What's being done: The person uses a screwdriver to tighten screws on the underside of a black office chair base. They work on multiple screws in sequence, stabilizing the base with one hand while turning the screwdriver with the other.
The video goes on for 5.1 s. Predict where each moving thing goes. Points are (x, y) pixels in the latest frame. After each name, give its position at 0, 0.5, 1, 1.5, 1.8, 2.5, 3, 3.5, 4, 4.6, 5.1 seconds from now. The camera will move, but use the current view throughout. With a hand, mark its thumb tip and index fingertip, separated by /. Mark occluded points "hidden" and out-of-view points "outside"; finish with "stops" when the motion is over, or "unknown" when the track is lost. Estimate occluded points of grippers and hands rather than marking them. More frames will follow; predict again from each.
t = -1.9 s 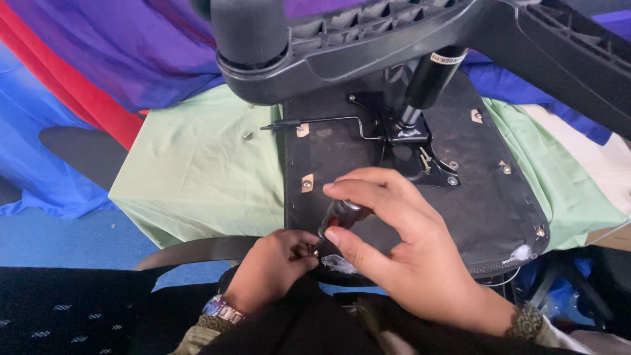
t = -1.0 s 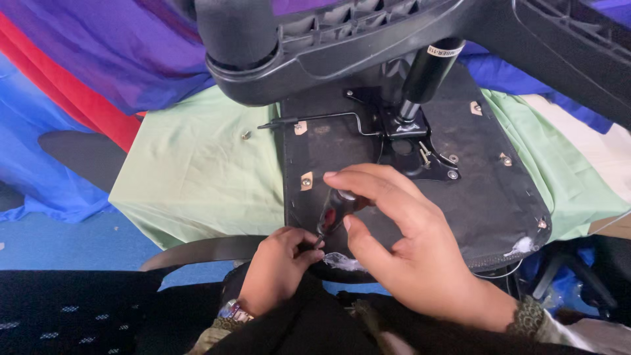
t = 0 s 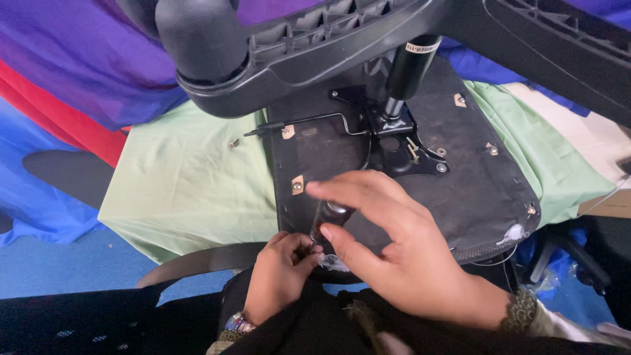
red and black screwdriver: (326, 219) (331, 224) (326, 220) (319, 226) (318, 221) (321, 227) (321, 230) (311, 229) (313, 227) (328, 219) (392, 182)
right hand: (332, 237)/(320, 192) (332, 241)/(318, 209) (331, 240)/(316, 197) (328, 245)/(308, 206) (328, 235)/(310, 195) (327, 247)/(308, 198) (330, 241)/(307, 209) (330, 245)/(301, 206) (325, 242)/(301, 206) (332, 222)/(327, 185) (420, 160)/(434, 139)

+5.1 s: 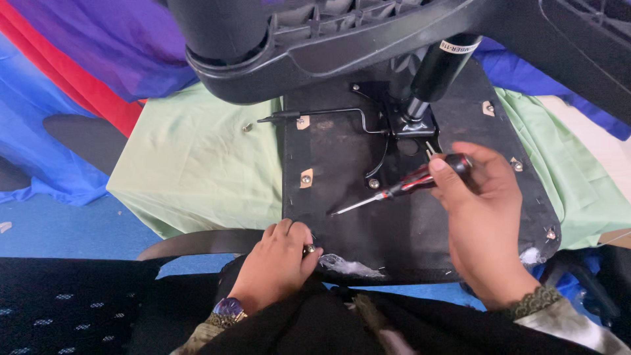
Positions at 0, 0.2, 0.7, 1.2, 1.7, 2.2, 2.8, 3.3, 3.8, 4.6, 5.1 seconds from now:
red and black screwdriver: (406, 186) (421, 200) (417, 204) (417, 203) (418, 204) (417, 205) (418, 196) (448, 158) (440, 154) (422, 148) (409, 149)
metal screw with washer: (310, 248) (310, 240) (341, 179) (347, 180) (348, 180) (352, 180) (352, 180) hidden hidden hidden hidden
left hand: (318, 253)/(305, 241) (316, 245)/(307, 236) (346, 184)/(344, 174) (353, 190)/(349, 173) (354, 186)/(351, 173) (343, 166)/(346, 157) (315, 190)/(309, 172) (380, 202)/(379, 171) (377, 201)/(377, 179) stops
right hand: (439, 167)/(455, 147) (464, 177)/(473, 171) (457, 186)/(459, 183) (457, 186)/(458, 183) (456, 186)/(458, 183) (457, 186)/(457, 182) (463, 177)/(465, 172) (484, 139)/(506, 122) (458, 139)/(481, 115) (423, 135)/(444, 109) (406, 142)/(417, 114)

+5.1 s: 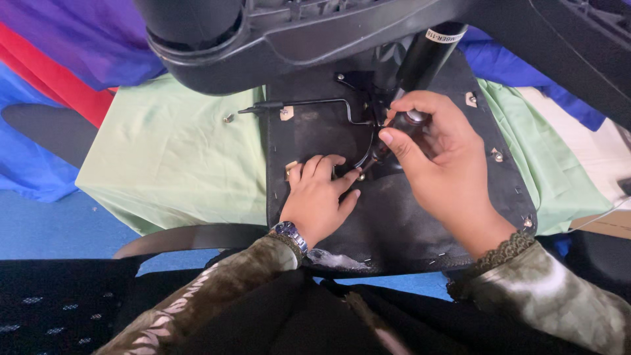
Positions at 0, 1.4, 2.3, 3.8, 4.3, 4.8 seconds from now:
left hand: (355, 195)/(357, 173) (355, 194)/(358, 170) (354, 195)/(356, 172) (358, 182)/(361, 172) stops
right hand: (385, 136)/(396, 106) (403, 79)/(406, 118) (413, 77)/(407, 113) (421, 87)/(419, 125) (414, 90)/(417, 129) (418, 87)/(414, 116)

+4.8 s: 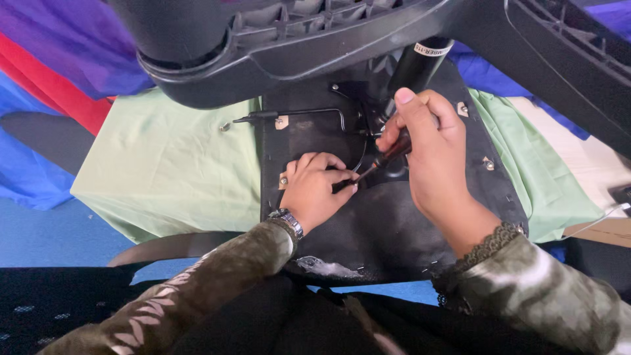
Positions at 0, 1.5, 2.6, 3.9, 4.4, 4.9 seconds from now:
red and black screwdriver: (390, 153) (394, 156) (382, 156) (386, 166) (379, 171) (393, 161)
right hand: (408, 98)/(404, 126) (389, 160)/(396, 152) (382, 162)/(394, 152) (390, 177)/(383, 160) (377, 169)/(420, 152) (394, 173)/(409, 159)

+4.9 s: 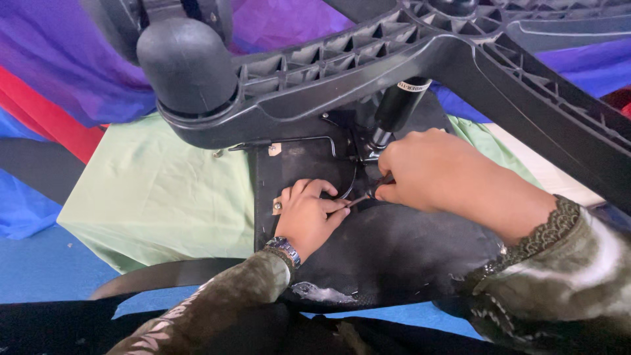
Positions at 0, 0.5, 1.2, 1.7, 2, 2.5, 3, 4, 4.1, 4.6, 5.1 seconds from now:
red and black screwdriver: (380, 185) (378, 190) (374, 197) (371, 200) (373, 198) (389, 197) (381, 191) (377, 195) (379, 194) (382, 191) (374, 187)
right hand: (381, 197)/(394, 183) (388, 204)/(389, 186) (376, 203)/(390, 183) (378, 204)/(397, 192) (380, 208)/(390, 189) (393, 208)/(405, 195) (385, 200)/(397, 183) (385, 201)/(386, 189) (385, 198)/(383, 187) (382, 199)/(393, 186) (378, 200)/(373, 179)

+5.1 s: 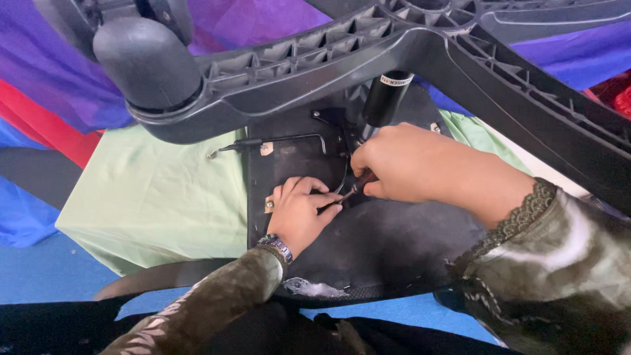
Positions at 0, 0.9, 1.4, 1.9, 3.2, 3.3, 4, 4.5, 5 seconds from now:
red and black screwdriver: (363, 182) (355, 183) (356, 176) (356, 179) (362, 178) (359, 180) (355, 181) (359, 180) (352, 175)
right hand: (367, 195)/(361, 175) (365, 195)/(357, 178) (357, 183)/(367, 162) (361, 190)/(362, 173) (370, 183)/(369, 167) (368, 183)/(366, 171) (361, 180)/(355, 163) (358, 186)/(367, 174) (356, 185)/(351, 161)

